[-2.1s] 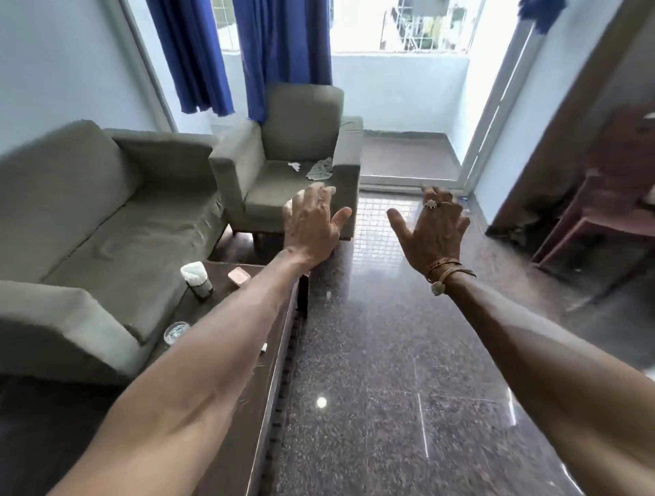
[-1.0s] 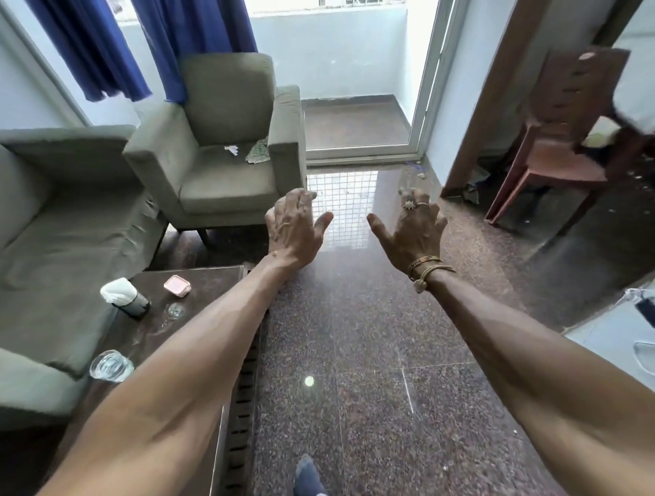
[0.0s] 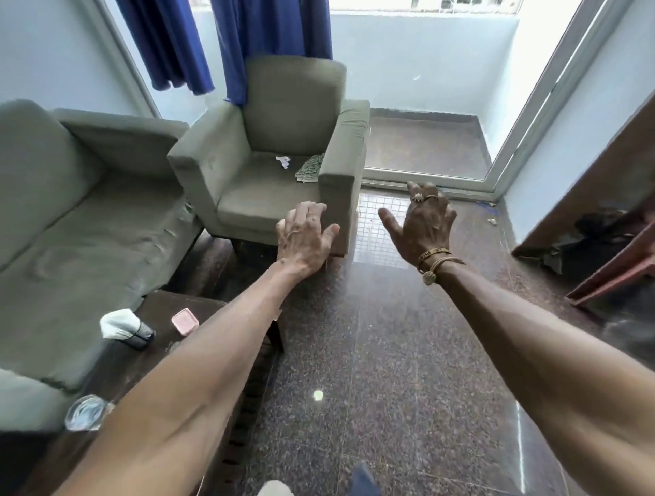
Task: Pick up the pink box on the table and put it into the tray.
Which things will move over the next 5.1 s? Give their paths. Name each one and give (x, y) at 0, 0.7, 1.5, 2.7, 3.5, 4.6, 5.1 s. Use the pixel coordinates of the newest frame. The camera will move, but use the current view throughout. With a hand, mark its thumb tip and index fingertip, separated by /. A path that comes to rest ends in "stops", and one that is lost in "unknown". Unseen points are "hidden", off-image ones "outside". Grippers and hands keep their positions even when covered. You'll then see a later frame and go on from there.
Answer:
left hand: (335, 225)/(323, 207) (277, 167)/(265, 155) (186, 146)/(167, 138) (24, 284)/outside (121, 304)/(98, 314) (182, 329)/(176, 336) (182, 331)/(179, 333)
right hand: (384, 209)/(413, 185) (315, 150)/(336, 130) (214, 120)/(221, 97) (57, 248)/(42, 215) (126, 273)/(121, 255) (185, 315)/(189, 305) (189, 317)/(189, 315)

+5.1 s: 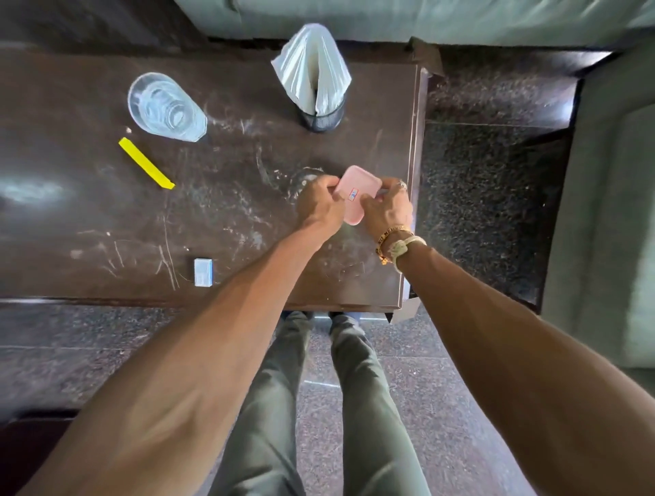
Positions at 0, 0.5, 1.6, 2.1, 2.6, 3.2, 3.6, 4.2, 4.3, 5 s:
small pink box: (355, 193) (291, 149) hidden outside outside outside hidden hidden hidden hidden
left hand: (338, 195)/(338, 184) (261, 171)/(261, 151) unknown
right hand: (366, 198)/(375, 188) (319, 125)/(317, 97) unknown

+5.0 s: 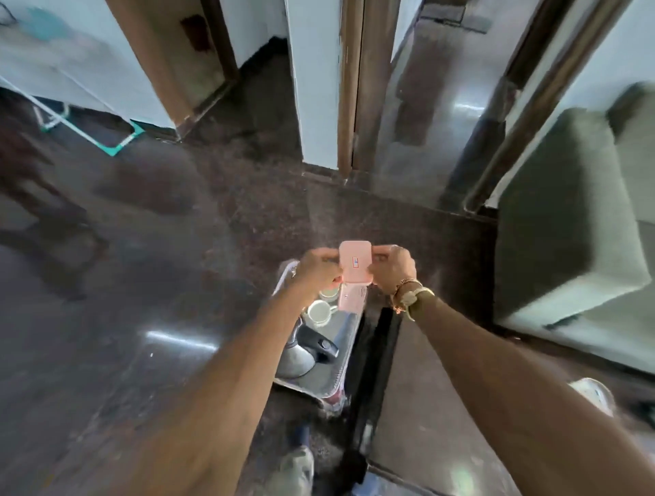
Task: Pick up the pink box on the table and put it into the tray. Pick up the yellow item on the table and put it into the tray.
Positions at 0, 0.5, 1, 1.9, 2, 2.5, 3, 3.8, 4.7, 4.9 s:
small pink box: (355, 262) (355, 285) (352, 290) stops
left hand: (340, 274)/(344, 259) (342, 291)/(346, 278) (343, 294)/(349, 286) (444, 231)/(431, 220) (481, 224)/(465, 210) outside outside outside unknown
right hand: (375, 269)/(364, 255) (368, 292)/(360, 283) (362, 296)/(362, 291) (466, 260)/(489, 251) (497, 257)/(532, 248) outside unknown

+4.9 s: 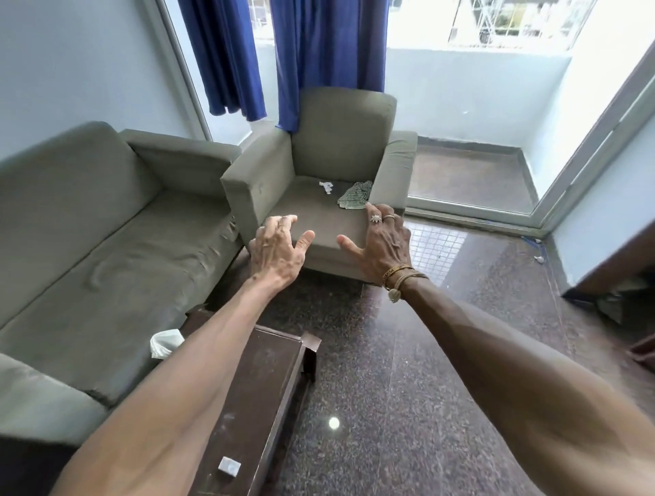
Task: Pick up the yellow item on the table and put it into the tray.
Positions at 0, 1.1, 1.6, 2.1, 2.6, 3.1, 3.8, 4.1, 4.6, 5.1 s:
left hand: (310, 232)/(293, 218) (308, 184)/(292, 176) (229, 185)/(207, 183) (91, 347)/(48, 363) (47, 447)/outside outside outside outside (223, 473)/(215, 484) (221, 477)/(218, 479)
right hand: (340, 236)/(369, 204) (326, 182)/(346, 155) (253, 175)/(261, 146) (146, 316)/(132, 268) (101, 390)/(79, 329) (117, 466)/(87, 417) (176, 463)/(154, 429) (163, 456)/(144, 425) (221, 458)/(212, 435) (224, 449)/(225, 453)

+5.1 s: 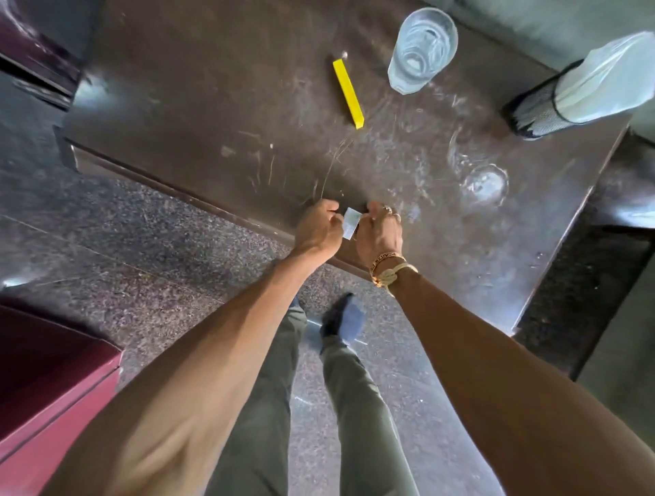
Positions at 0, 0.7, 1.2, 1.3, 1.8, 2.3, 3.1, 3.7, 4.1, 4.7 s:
small white and blue matchbox: (351, 223) (252, 82) outside outside outside outside hidden hidden hidden hidden
left hand: (336, 215)/(335, 205) (237, 111)/(237, 69) outside outside outside outside outside outside outside unknown
right hand: (370, 218)/(364, 214) (286, 63)/(265, 62) outside outside outside outside outside outside outside unknown

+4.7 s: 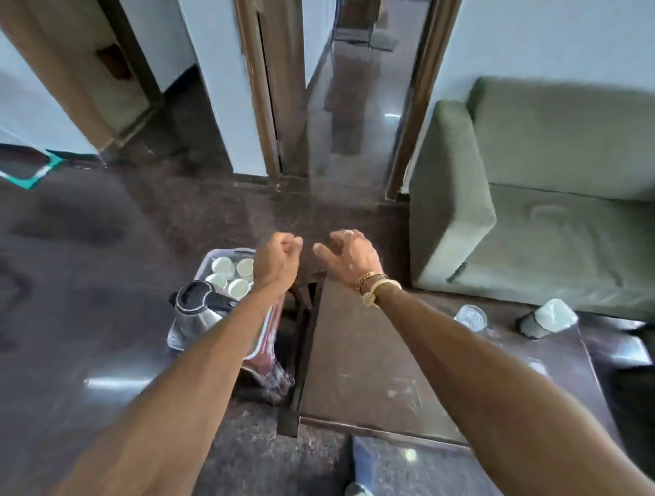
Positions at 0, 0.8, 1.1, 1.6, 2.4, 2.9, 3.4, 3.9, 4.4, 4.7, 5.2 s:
left hand: (299, 240)/(294, 242) (418, 283)/(401, 268) (628, 386)/(591, 351) outside unknown
right hand: (315, 246)/(330, 249) (449, 318)/(491, 285) outside outside unknown

